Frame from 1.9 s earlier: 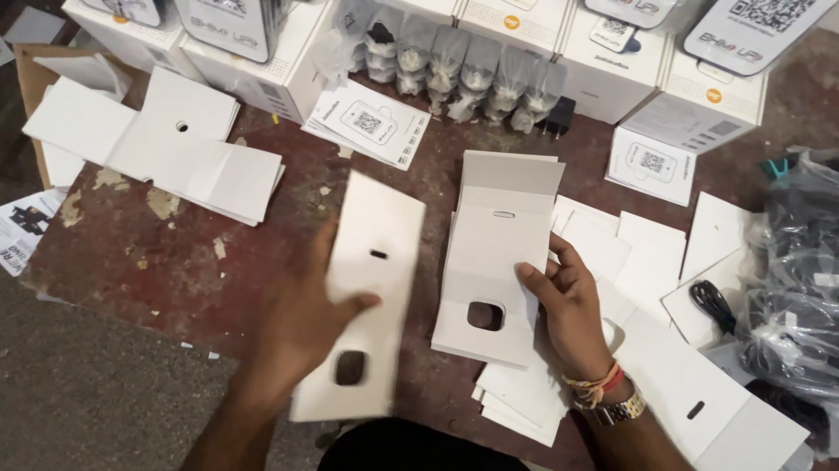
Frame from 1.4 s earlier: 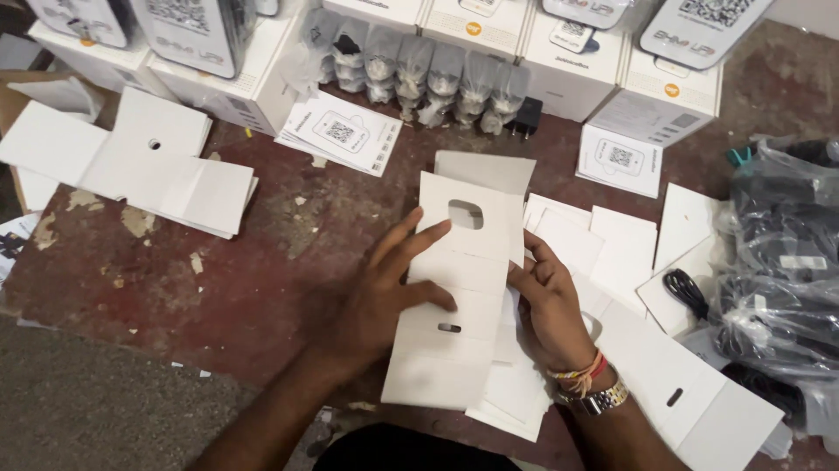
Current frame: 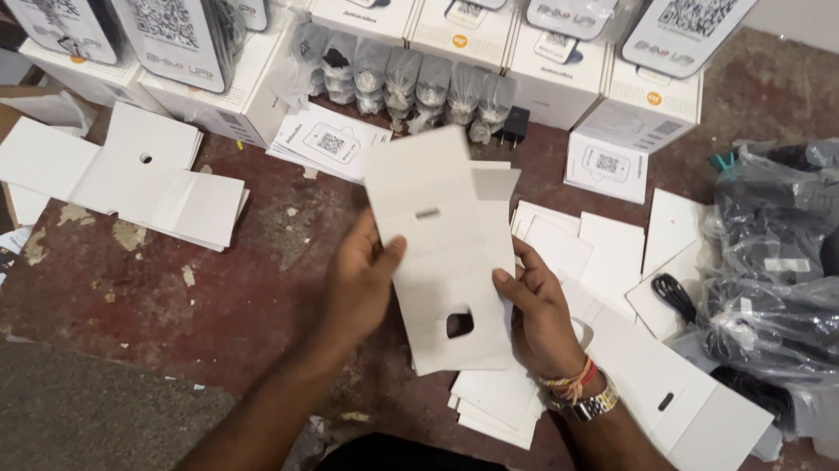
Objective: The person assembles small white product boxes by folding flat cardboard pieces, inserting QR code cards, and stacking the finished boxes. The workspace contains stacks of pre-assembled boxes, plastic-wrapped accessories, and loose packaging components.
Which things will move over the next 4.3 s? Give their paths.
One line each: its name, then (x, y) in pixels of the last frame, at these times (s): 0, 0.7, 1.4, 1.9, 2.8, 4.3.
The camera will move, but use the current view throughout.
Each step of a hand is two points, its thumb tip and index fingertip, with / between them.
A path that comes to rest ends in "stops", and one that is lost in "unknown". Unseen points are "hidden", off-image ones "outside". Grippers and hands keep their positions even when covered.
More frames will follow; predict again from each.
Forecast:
white cardboard insert with cutouts: (439, 249) (427, 295) (149, 314) (77, 261) (88, 274) (88, 274)
stack of white cardboard inserts: (496, 235) (427, 296) (133, 323) (79, 265) hidden hidden
folded QR code card: hidden hidden (403, 265) (403, 265) (437, 265) (491, 194)
left hand: (407, 240)/(402, 204) (404, 254)/(403, 222) (55, 319)/(7, 287) (19, 287)/outside (427, 286)/(436, 214) (471, 213)/(469, 192)
right hand: (496, 274)/(494, 234) (456, 329)/(468, 256) (237, 319)/(235, 290) (155, 297)/(151, 241) (441, 270)/(450, 193) (489, 210)/(509, 163)

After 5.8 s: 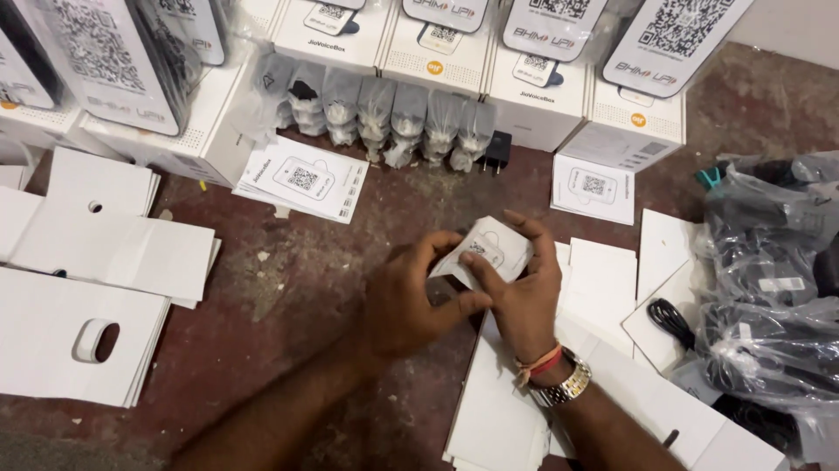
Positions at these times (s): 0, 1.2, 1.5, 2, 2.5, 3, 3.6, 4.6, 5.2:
folded QR code card: (482, 254) (442, 255) (449, 249) (364, 179) (291, 159) (289, 170) (313, 178) (296, 170) (294, 167)
left hand: (484, 296)/(451, 236) (431, 243)/(429, 240) (427, 247)/(421, 226) (339, 180)/(343, 185) (329, 202)/(324, 182) (329, 203)/(301, 167) (331, 209)/(295, 158) (294, 198)/(279, 184) (286, 200)/(274, 179)
right hand: (466, 260)/(503, 220) (471, 254)/(479, 232) (476, 252)/(489, 221) (398, 206)/(407, 173) (339, 158)/(331, 143) (330, 173)/(332, 140) (347, 201)/(344, 151) (325, 214)/(312, 188) (332, 209)/(310, 189)

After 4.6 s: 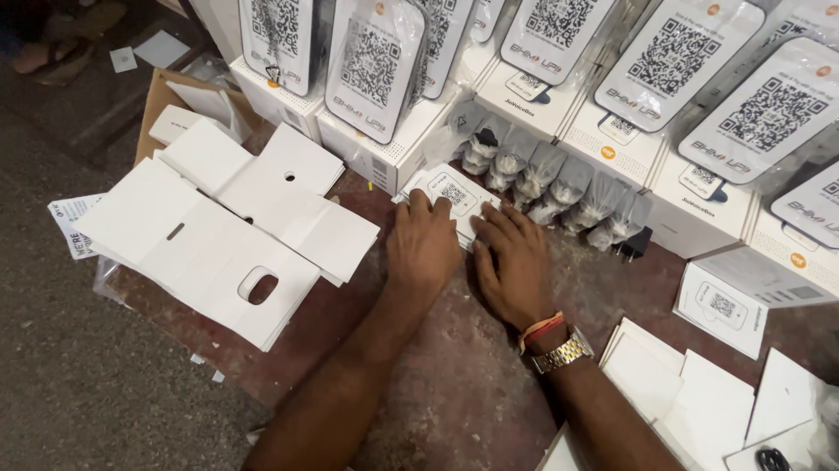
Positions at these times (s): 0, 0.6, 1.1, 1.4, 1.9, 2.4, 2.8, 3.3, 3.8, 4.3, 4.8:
stack of QR code cards: (722, 307) (722, 307) (722, 307) (722, 307) (716, 310) (703, 299) (688, 317) stops
left hand: (452, 223)/(444, 207) (448, 223)/(447, 203) (523, 257)/(542, 242) (675, 318)/(676, 285) (739, 311)/(715, 255) (711, 309)/(727, 236) (687, 315)/(715, 252) (680, 304)/(714, 275) (694, 305)/(715, 288) (694, 305)/(708, 296) (697, 307)/(713, 299)
right hand: (480, 246)/(475, 220) (487, 244)/(472, 221) (653, 274)/(640, 245) (786, 349)/(800, 344) (780, 356)/(818, 340) (753, 336)/(828, 317) (742, 340)/(814, 301) (722, 349)/(773, 298) (736, 339)/(777, 297) (724, 338)/(765, 296) (728, 335)/(747, 305)

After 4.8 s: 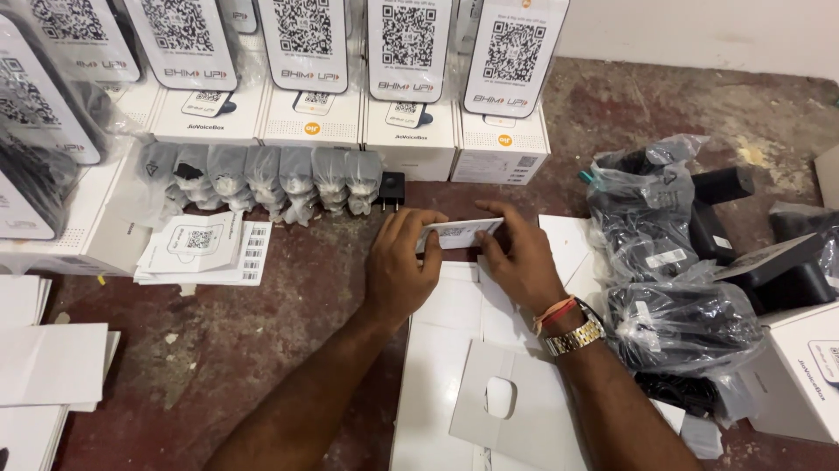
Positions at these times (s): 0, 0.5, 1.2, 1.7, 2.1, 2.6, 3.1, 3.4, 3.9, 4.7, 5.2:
stack of QR code cards: (459, 234) (452, 218) (325, 243) (214, 245) (213, 254) (227, 247) (222, 244) (213, 247) stops
plain white cardboard strip: (430, 369) (430, 369) (430, 369) (430, 369) (430, 369) (430, 369) (430, 369) (430, 369) (430, 369) (411, 414) (341, 420)
white cardboard insert with slot and window: (544, 409) (544, 409) (544, 409) (544, 409) (544, 409) (544, 409) (544, 409) (544, 409) (567, 417) (562, 394) (515, 415)
left hand: (433, 236)/(437, 223) (432, 222)/(425, 210) (294, 266)/(295, 246) (194, 289)/(117, 266) (218, 297)/(185, 270) (214, 285)/(179, 252) (214, 284)/(205, 252) (238, 289)/(246, 261) (442, 332)/(445, 269) (416, 399)/(427, 293) (228, 375)/(240, 351)
right hand: (478, 239)/(478, 206) (489, 219)/(488, 206) (354, 279)/(355, 242) (227, 255)/(237, 213) (221, 274)/(236, 220) (234, 297)/(232, 229) (232, 297)/(222, 232) (276, 275)/(267, 221) (457, 433)/(469, 306) (455, 440)/(478, 358) (417, 456)/(421, 393)

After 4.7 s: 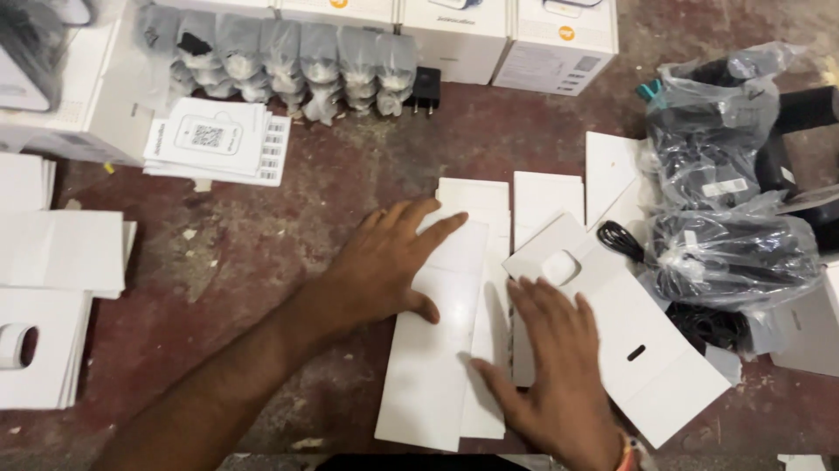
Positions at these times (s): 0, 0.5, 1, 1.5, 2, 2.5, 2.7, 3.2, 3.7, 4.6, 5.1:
plain white cardboard strip: (433, 334) (361, 336) (300, 326) (200, 326) (294, 316) (244, 261) (228, 262) hidden hidden hidden hidden
plain white cardboard strip: (488, 321) (488, 321) (488, 321) (410, 338) (486, 280) (450, 293) (379, 268) (247, 259) (256, 256) (247, 249) (247, 249)
plain white cardboard strip: hidden hidden hidden hidden hidden hidden hidden (382, 325) (382, 325) (461, 306) (438, 300)
left hand: (441, 320)/(463, 210) (242, 279)/(254, 255) (235, 335)/(233, 314) (76, 368)/(54, 332) (183, 308)/(126, 255) (270, 310)/(230, 256) (248, 298)/(209, 250) (221, 302)/(177, 251) (189, 297)/(178, 251) (451, 279)/(463, 186) (406, 205)/(402, 189)
right hand: (482, 362)/(518, 283) (442, 375)/(447, 314) (401, 340)/(382, 318) (379, 359)/(412, 233) (487, 248)/(490, 207) (443, 264)/(435, 219) (369, 241)/(350, 207) (234, 235)/(219, 197) (338, 300)/(331, 222) (453, 367)/(489, 289) (481, 339)/(538, 267)

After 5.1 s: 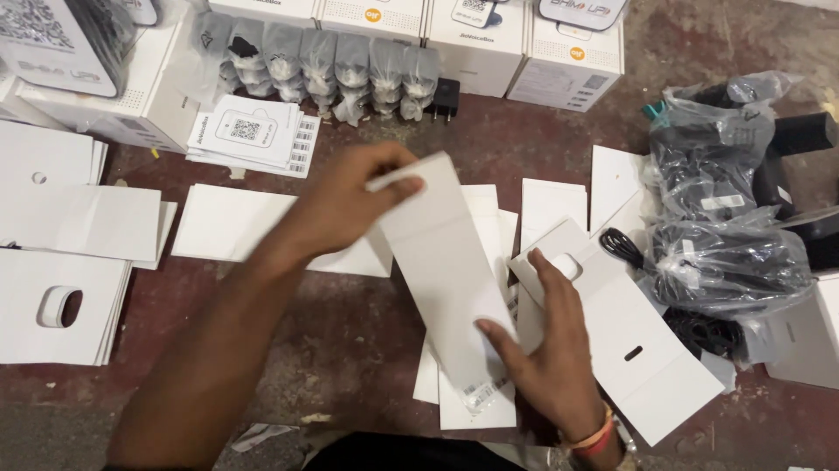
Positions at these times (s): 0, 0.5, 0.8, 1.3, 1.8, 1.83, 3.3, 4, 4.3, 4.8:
plain white cardboard strip: (446, 275) (370, 259) (291, 247) (234, 240) (232, 235) (234, 238) (274, 224) (274, 224) (274, 224) hidden
plain white cardboard strip: hidden (393, 254) (393, 254) (393, 254) (393, 254) (393, 254) (451, 279) (264, 264) (280, 268) (231, 247)
white cardboard insert with slot and window: (616, 330) (616, 330) (616, 330) (616, 330) (616, 330) (616, 330) (616, 330) (610, 330) (591, 331) (591, 331)
barcode sticker sheet: (482, 396) (482, 396) (482, 396) (482, 396) (482, 396) (482, 396) (472, 353) (475, 354) (472, 364) (450, 374)
left hand: (421, 190)/(419, 177) (299, 249)/(293, 235) (216, 242)/(192, 190) (240, 266)/(231, 229) (223, 268)/(230, 234) (222, 269)/(231, 234) (435, 278)/(435, 183) (464, 203)/(470, 156) (319, 328)/(350, 219) (289, 282)/(277, 207)
right hand: (484, 322)/(541, 256) (470, 272)/(475, 240) (420, 241)/(427, 207) (349, 275)/(366, 196) (352, 283)/(366, 192) (354, 283)/(368, 194) (487, 373)/(498, 288) (494, 322)/(526, 266) (452, 336)/(473, 265) (353, 309)/(355, 197)

